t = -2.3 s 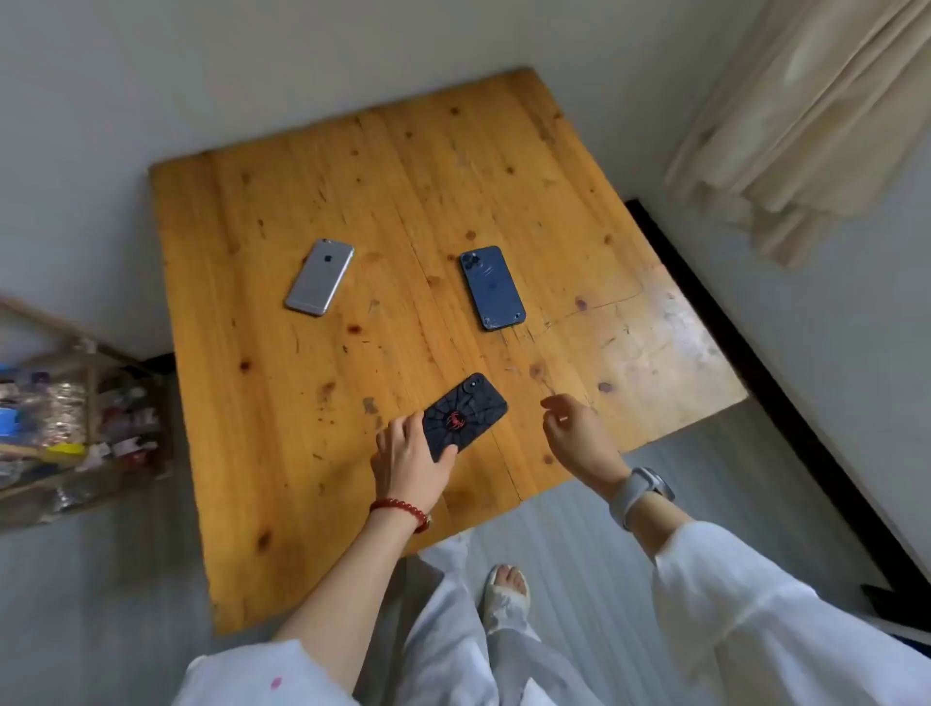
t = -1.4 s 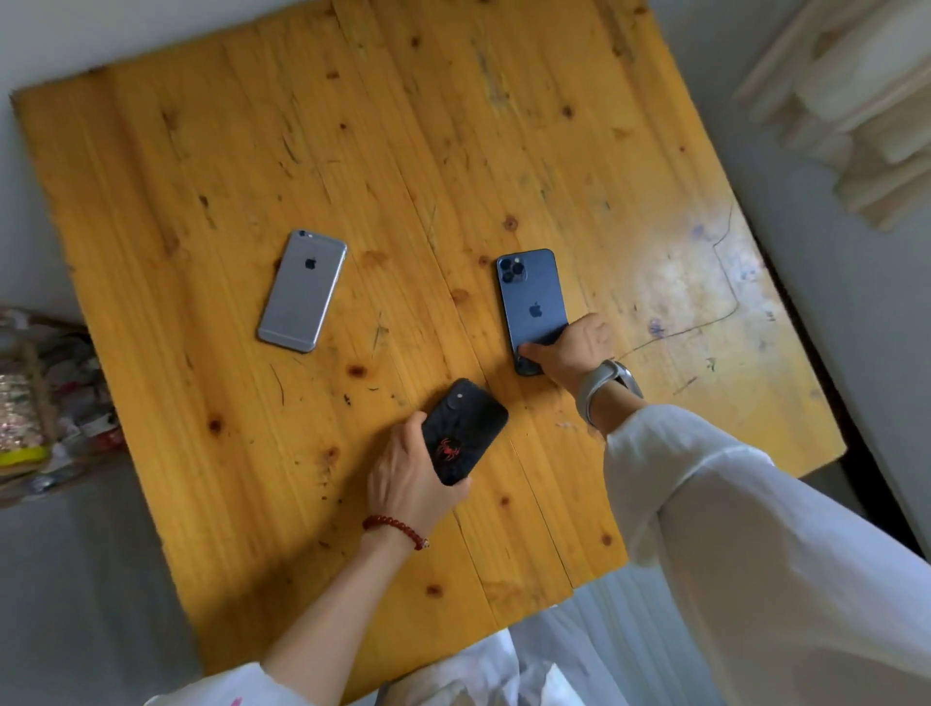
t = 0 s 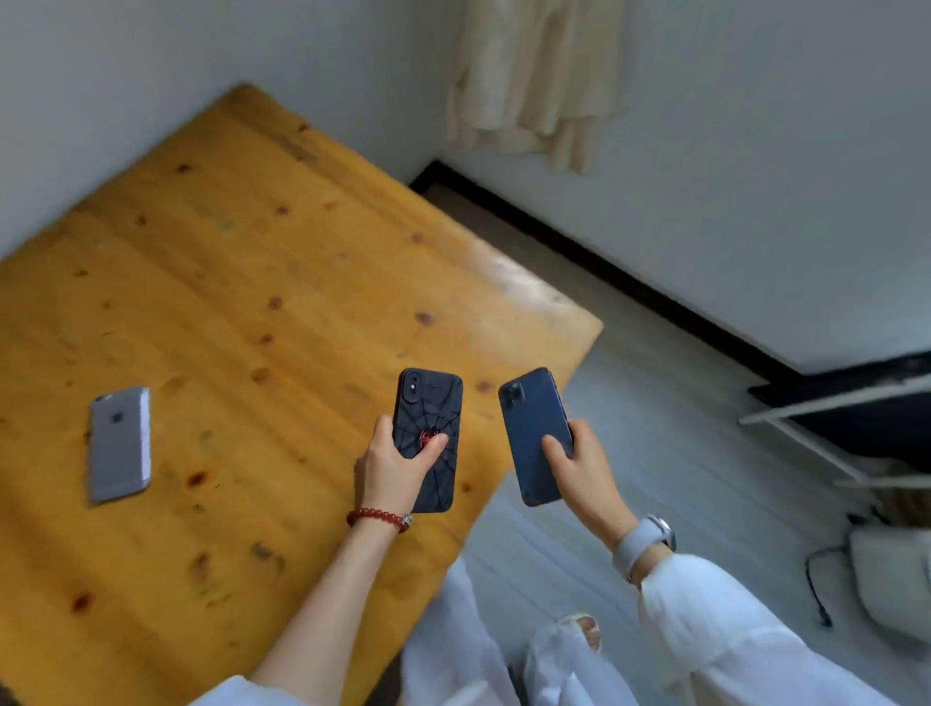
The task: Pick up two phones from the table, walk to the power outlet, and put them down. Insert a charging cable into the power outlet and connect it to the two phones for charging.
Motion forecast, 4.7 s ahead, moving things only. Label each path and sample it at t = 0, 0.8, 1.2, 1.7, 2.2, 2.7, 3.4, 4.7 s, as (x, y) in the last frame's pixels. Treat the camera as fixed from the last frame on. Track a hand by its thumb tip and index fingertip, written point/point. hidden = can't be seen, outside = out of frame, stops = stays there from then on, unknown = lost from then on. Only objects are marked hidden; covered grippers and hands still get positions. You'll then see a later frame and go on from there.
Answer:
black phone with spider case: (428, 437) outside outside outside hidden hidden hidden outside
blue phone: (537, 435) outside outside outside hidden hidden hidden hidden
left hand: (443, 432)/(409, 438) outside outside outside unknown
right hand: (549, 433)/(548, 428) outside outside outside unknown

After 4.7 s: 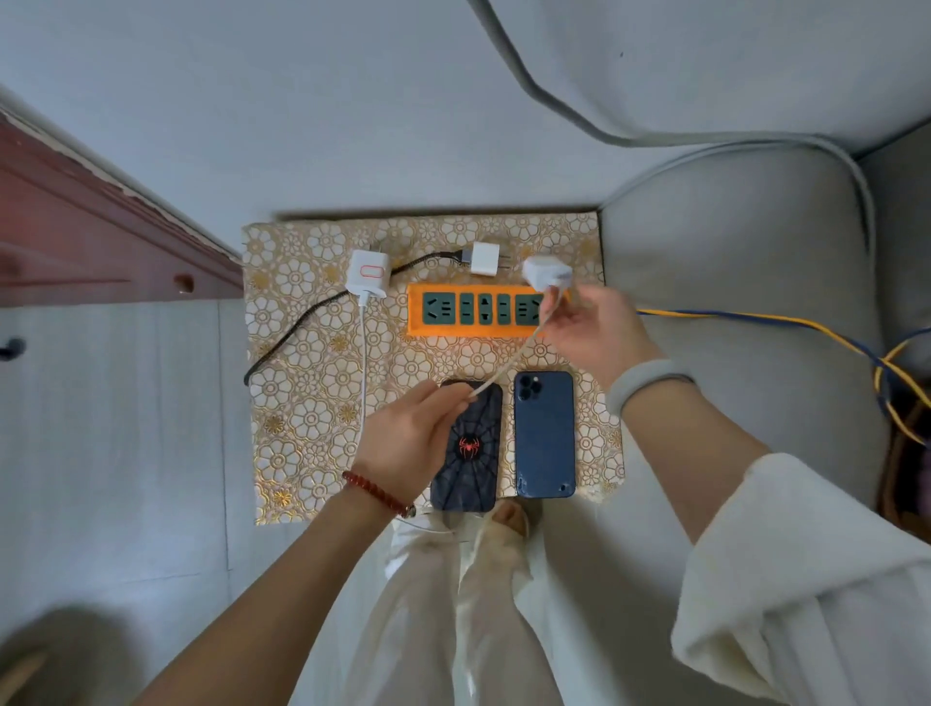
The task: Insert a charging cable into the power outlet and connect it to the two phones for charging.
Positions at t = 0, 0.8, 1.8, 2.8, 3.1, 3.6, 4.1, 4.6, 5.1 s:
white charger with white cable: (547, 272) (542, 301) (525, 303) (550, 317) (554, 322) (538, 311) (536, 308) (529, 302) (525, 301)
left hand: (462, 397)/(472, 388) (462, 447)/(466, 447) (424, 445)/(431, 458) (557, 526)/(592, 596) (409, 456)/(427, 487) (426, 566)/(445, 574) (561, 629)/(525, 577) (604, 434)/(595, 418) (542, 455)/(524, 456)
right hand: (559, 287)/(549, 279) (575, 288)/(565, 280) (540, 295)/(541, 291) (681, 377)/(665, 390) (503, 578)/(472, 615) (662, 511)/(643, 511) (746, 438)/(695, 478) (689, 500)/(678, 495) (644, 498)/(629, 520)

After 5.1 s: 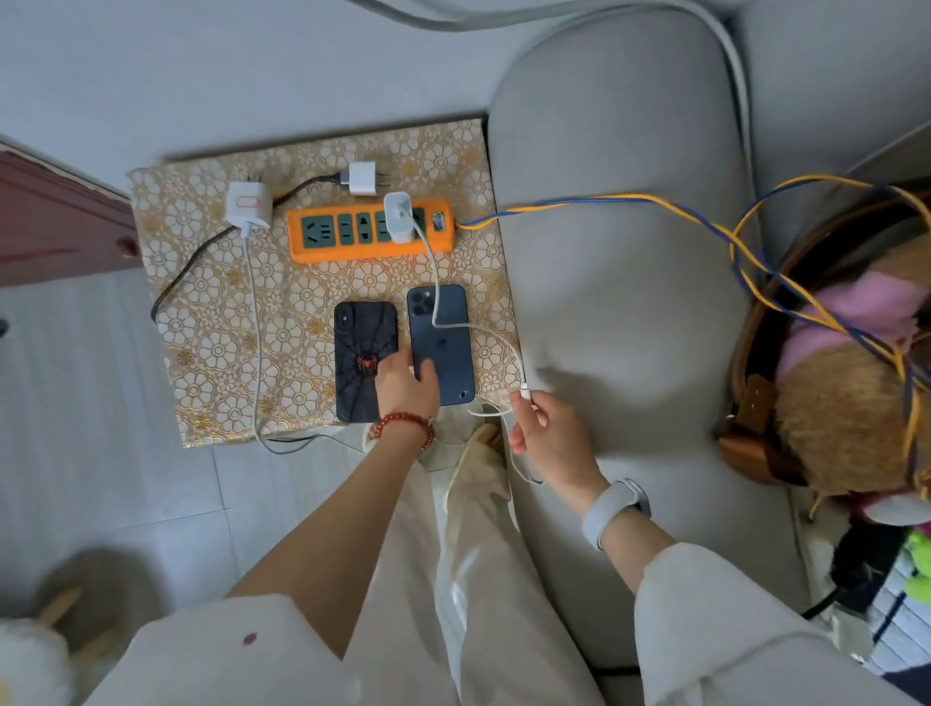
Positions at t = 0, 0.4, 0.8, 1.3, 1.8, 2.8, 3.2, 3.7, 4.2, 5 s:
blue phone: (441, 345) (441, 343) (442, 344) (461, 350) (462, 344) (442, 360) (425, 364) (483, 332) (482, 333) (473, 337)
white charger with red label and white cable: (247, 204) (247, 204) (247, 204) (247, 204) (247, 204) (247, 204) (247, 204) (247, 204) (247, 204) (233, 226)
left hand: (431, 364)/(423, 369) (440, 377)/(405, 362) (433, 380)/(421, 375) (451, 390)/(459, 393) (453, 377)/(452, 387) (432, 397)/(440, 396) (408, 401)/(421, 394) (462, 371)/(471, 373) (457, 375)/(454, 360) (252, 331)/(268, 331)
right hand: (517, 391)/(506, 413) (511, 401)/(490, 404) (479, 398)/(462, 411) (510, 407)/(484, 408) (473, 408)/(464, 435) (486, 398)/(498, 429) (423, 297)/(426, 310) (506, 257)/(496, 259) (504, 331)/(491, 316) (307, 297)/(300, 308)

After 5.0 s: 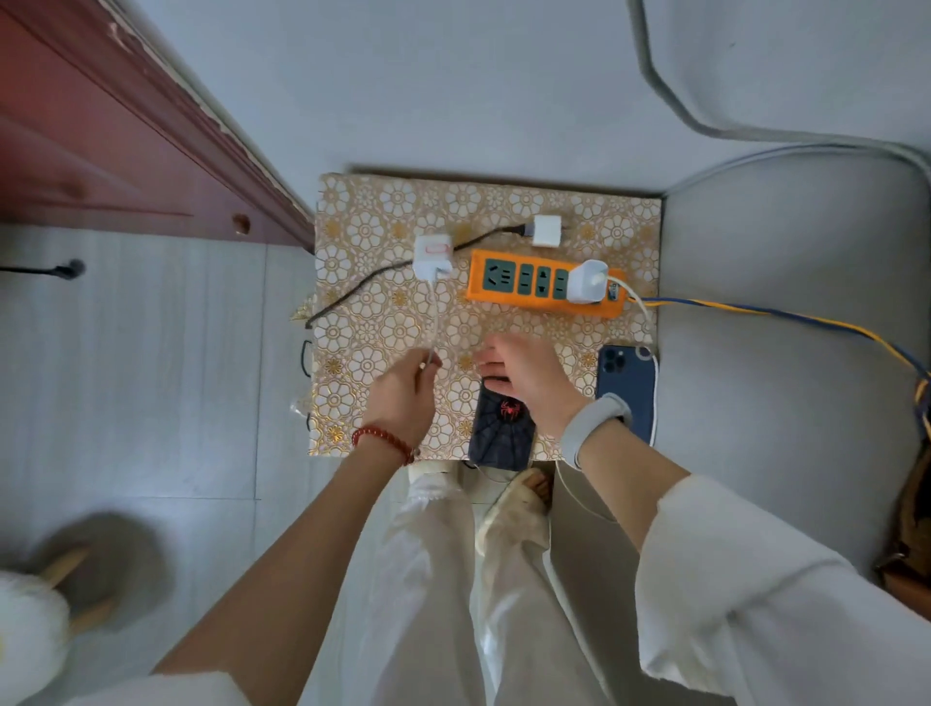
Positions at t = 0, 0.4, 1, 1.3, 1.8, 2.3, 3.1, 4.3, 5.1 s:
white charger with red label and white cable: (432, 256) (469, 286) (558, 276) (552, 275) (544, 276) (543, 275) (583, 315) (603, 366) (561, 345)
left hand: (428, 361)/(436, 361) (447, 408)/(447, 408) (462, 403)/(471, 413) (463, 400)/(473, 409) (441, 394)/(454, 397) (443, 392)/(456, 401) (479, 459)/(489, 425) (426, 558)/(444, 597) (356, 586)/(308, 540)
right hand: (493, 342)/(477, 349) (487, 303)/(480, 308) (586, 267)/(579, 257) (578, 261)/(576, 257) (542, 283)/(550, 259) (547, 278)/(552, 260) (560, 490)/(557, 499) (532, 600)/(489, 632) (564, 568)/(528, 577)

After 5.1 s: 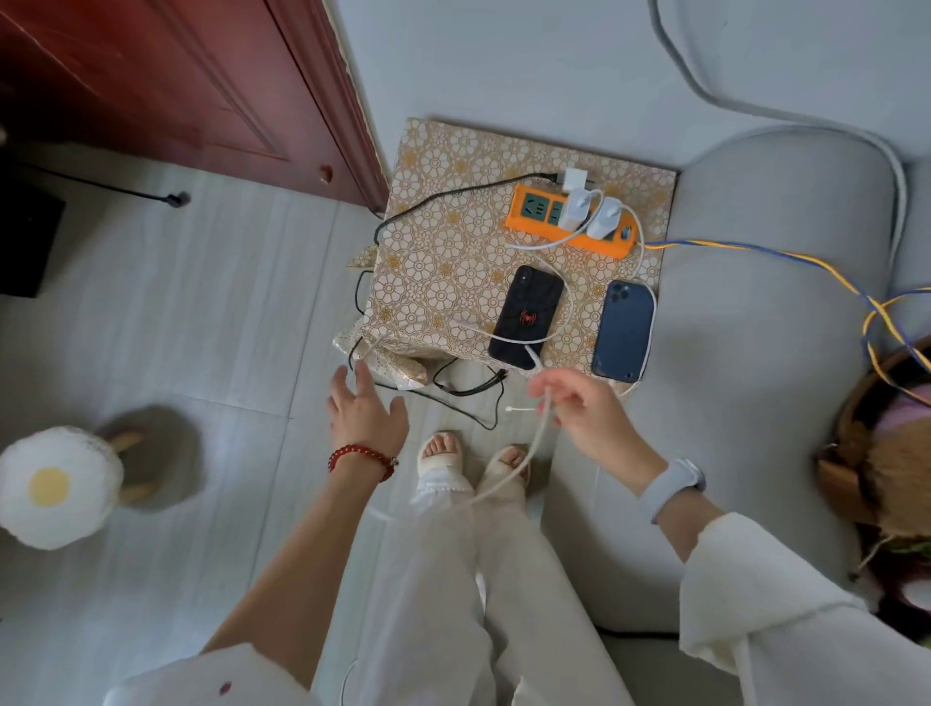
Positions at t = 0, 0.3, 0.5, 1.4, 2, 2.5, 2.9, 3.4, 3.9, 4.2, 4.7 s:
left hand: (394, 396)/(362, 362) (470, 371)/(493, 392) (488, 380)/(504, 397) (439, 402)/(438, 373) (488, 380)/(491, 362) (565, 386)/(583, 368) (483, 334)/(479, 325) (513, 338)/(497, 340) (522, 321)/(523, 328) (526, 326)/(527, 333) (529, 331)/(526, 341)
right hand: (555, 395)/(527, 390) (494, 454)/(502, 446) (515, 447)/(508, 439) (595, 363)/(582, 356) (548, 345)/(544, 338) (626, 331)/(616, 325) (575, 324)/(565, 335) (570, 338)/(550, 336) (552, 373)/(534, 379) (547, 362)/(528, 374) (547, 362)/(530, 374)

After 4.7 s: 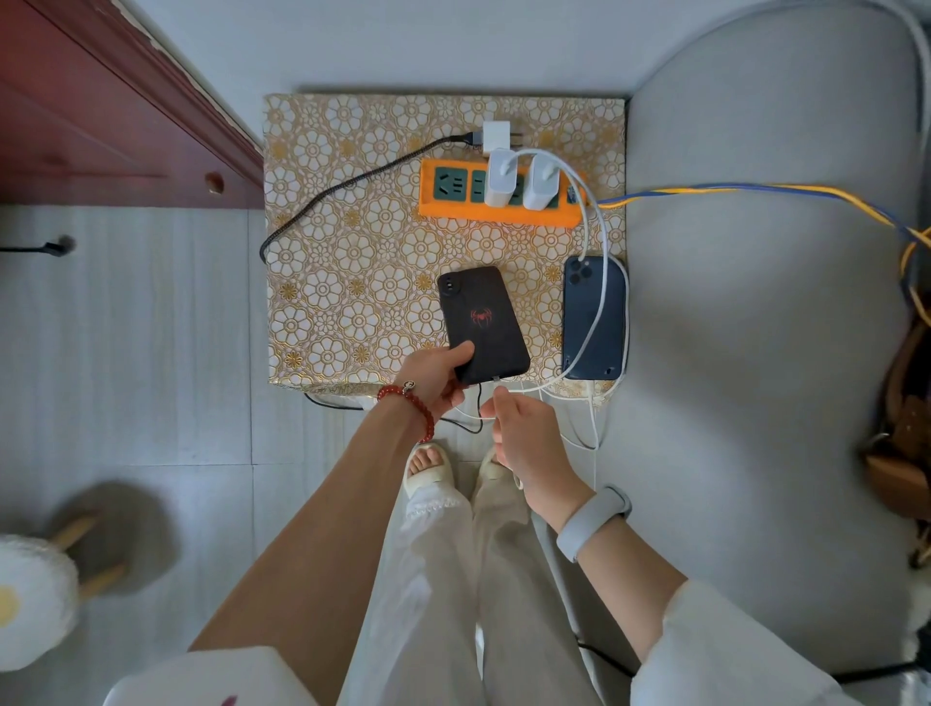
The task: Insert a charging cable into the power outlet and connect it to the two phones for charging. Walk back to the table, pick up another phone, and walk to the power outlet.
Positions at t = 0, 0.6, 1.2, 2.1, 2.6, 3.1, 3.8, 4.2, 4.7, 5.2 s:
black phone with spider case: (483, 323) (481, 325) (491, 329) (524, 312) (526, 315) (526, 315) hidden hidden hidden hidden
left hand: (473, 347)/(471, 362) (471, 348)/(470, 344) (478, 357)/(478, 350) (508, 354)/(488, 298) (441, 338)/(417, 307) outside unknown
right hand: (500, 387)/(479, 412) (501, 383)/(478, 410) (504, 394)/(483, 417) (588, 416)/(579, 383) (531, 357)/(510, 338) outside unknown

